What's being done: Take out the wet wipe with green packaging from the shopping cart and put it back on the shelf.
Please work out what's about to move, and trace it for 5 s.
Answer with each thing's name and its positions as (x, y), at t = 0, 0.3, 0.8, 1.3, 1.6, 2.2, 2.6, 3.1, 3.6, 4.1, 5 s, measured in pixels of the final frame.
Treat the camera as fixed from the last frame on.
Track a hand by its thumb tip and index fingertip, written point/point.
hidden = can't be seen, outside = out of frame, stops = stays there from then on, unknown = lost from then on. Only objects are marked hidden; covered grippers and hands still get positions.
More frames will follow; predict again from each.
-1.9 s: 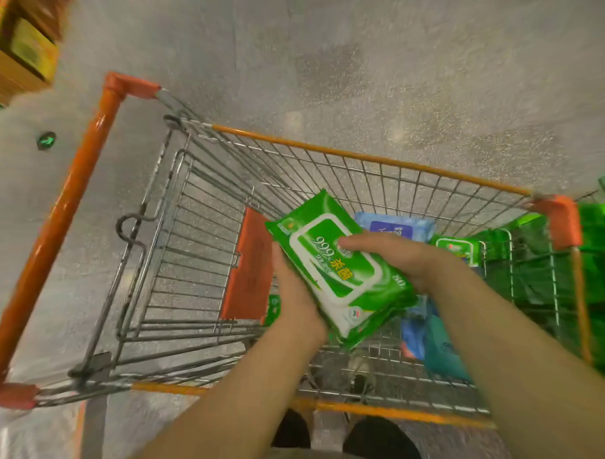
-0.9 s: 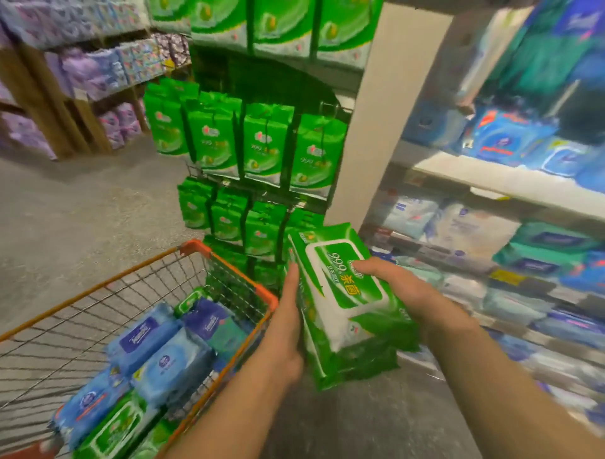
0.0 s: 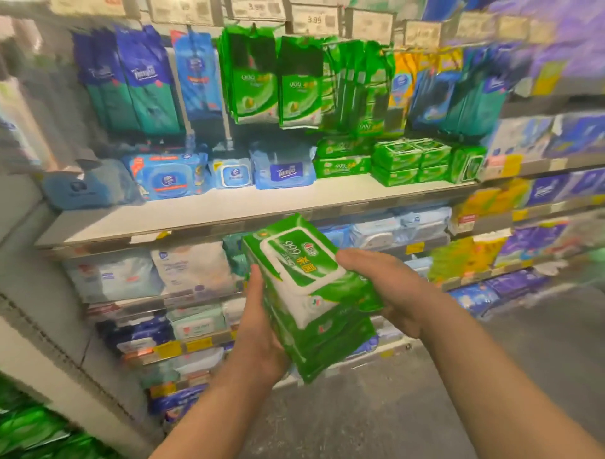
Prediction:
stack of two green wet wipe packs: (310, 292) (333, 250) (356, 223) (333, 206) (327, 201) (325, 201) (325, 208) (328, 207) (337, 200) (333, 202) (333, 192)
left hand: (261, 259)/(312, 260) (302, 205)/(334, 211) (335, 172)/(366, 169) (345, 154)/(357, 157) (342, 147)/(348, 153) (328, 160)/(332, 164) (309, 170)/(322, 173) (321, 153)/(337, 161) (331, 150)/(352, 152) (349, 188)/(345, 177) (342, 166)/(333, 176)
right hand: (335, 255)/(325, 259) (385, 207)/(369, 215) (389, 153)/(382, 179) (407, 147)/(388, 158) (403, 142)/(382, 149) (380, 142)/(366, 155) (376, 142)/(362, 158) (378, 162)/(372, 159) (374, 182)/(376, 167) (375, 178)/(387, 144) (377, 168)/(380, 172)

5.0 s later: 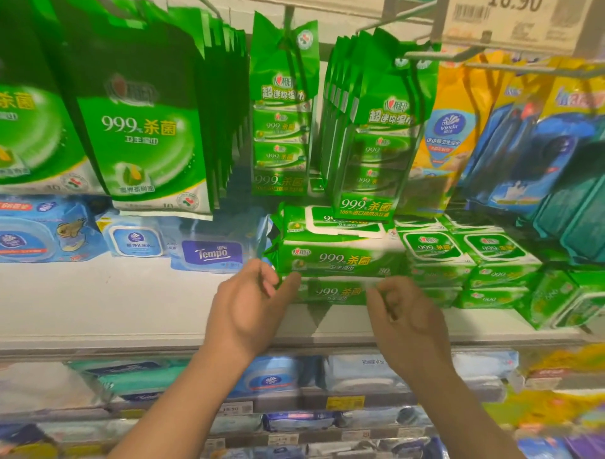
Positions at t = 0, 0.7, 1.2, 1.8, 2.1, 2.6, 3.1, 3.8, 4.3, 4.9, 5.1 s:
stack of two green wet wipe packs: (336, 256) (330, 250) (326, 236) stops
left hand: (295, 274)/(274, 290) (320, 263)/(323, 290) (259, 385)/(218, 328) outside unknown
right hand: (369, 289)/(373, 298) (356, 267)/(349, 291) (292, 366)/(315, 340) outside unknown

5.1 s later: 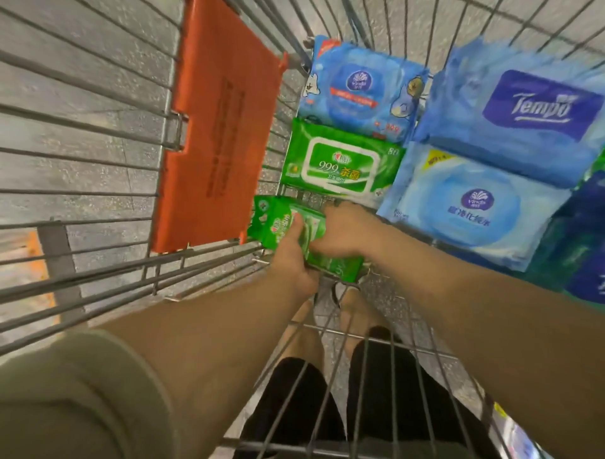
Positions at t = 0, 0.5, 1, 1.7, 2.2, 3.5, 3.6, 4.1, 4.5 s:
tall green hanging multipack of mini wipes: (306, 237) (310, 248) (410, 212) hidden hidden hidden hidden hidden hidden
left hand: (306, 213)/(324, 225) (289, 208)/(330, 229) (437, 181)/(563, 222) unknown
right hand: (311, 243)/(325, 228) (295, 247)/(326, 216) (384, 224)/(386, 216) unknown

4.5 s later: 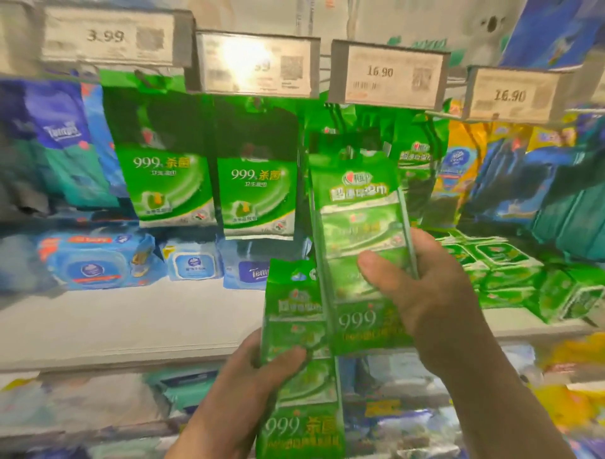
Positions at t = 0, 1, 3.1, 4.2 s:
tall green hanging multipack of mini wipes: (364, 244) (377, 178) (314, 159) hidden
tall green hanging multipack of mini wipes: (301, 364) (261, 345) hidden (336, 170)
left hand: (309, 362)/(312, 339) (304, 336)/(304, 318) unknown
right hand: (352, 262)/(360, 245) (362, 205)/(388, 203) unknown

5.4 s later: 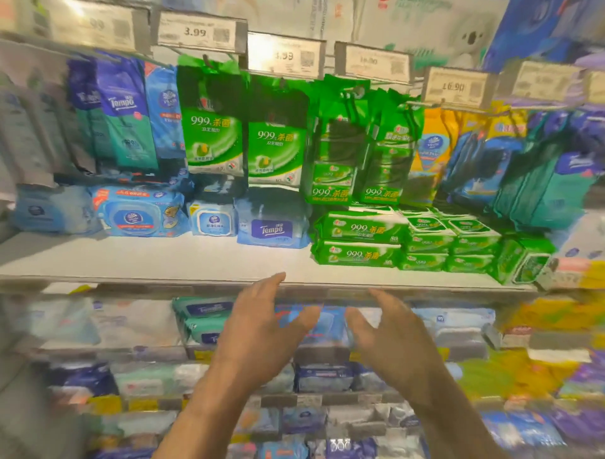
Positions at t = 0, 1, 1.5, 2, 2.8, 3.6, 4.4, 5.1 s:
right hand: (348, 306)/(367, 286) outside unknown

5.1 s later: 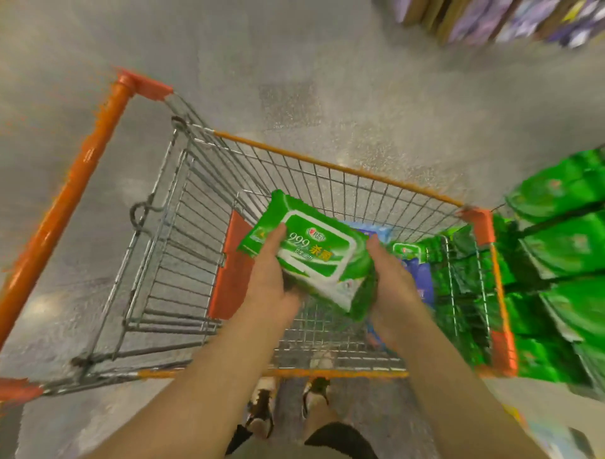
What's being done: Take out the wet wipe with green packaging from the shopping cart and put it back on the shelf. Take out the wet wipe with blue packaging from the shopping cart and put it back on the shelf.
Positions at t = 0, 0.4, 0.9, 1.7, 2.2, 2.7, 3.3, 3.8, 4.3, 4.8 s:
green wet wipe pack with white-rimmed lid: (310, 254) (433, 285) outside hidden hidden hidden hidden hidden hidden hidden
left hand: (294, 227)/(306, 229) (384, 251)/(396, 258) outside unknown
right hand: (363, 239)/(350, 246) (522, 323)/(504, 302) unknown

